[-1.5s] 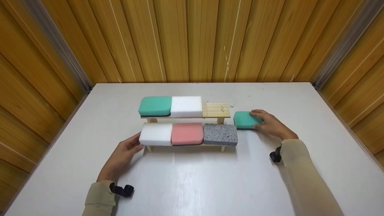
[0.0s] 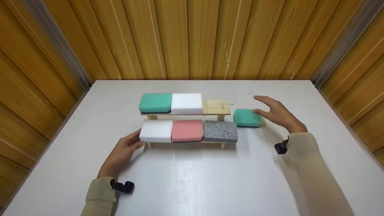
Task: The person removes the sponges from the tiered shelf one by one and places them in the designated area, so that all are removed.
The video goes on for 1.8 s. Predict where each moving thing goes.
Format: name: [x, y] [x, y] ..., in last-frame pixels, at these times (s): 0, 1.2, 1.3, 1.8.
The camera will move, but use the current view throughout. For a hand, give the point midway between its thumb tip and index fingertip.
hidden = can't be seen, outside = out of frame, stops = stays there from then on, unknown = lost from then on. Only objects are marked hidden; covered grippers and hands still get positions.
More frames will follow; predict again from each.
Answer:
right hand: [257, 106] [236, 98] [233, 98] [220, 97]

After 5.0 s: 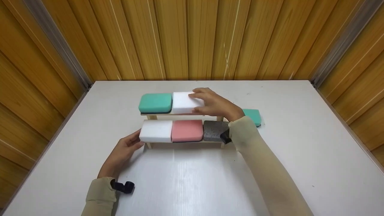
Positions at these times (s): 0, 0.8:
white sponge: [188, 103] [197, 101]
right hand: [194, 105] [204, 104]

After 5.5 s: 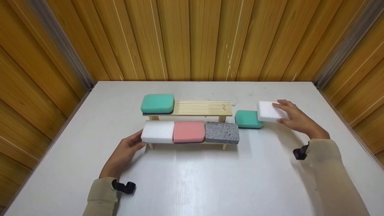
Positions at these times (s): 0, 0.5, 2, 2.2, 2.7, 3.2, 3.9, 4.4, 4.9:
white sponge: [273, 112] [278, 113] [276, 120] [277, 120] [277, 120] [274, 122] stops
right hand: [279, 114] [283, 115] [282, 123] [282, 123] [283, 122] [283, 119] [273, 111] [261, 106] [247, 100]

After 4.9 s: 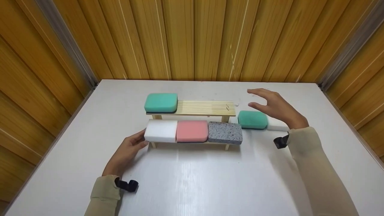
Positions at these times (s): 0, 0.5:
right hand: [251, 100] [236, 98]

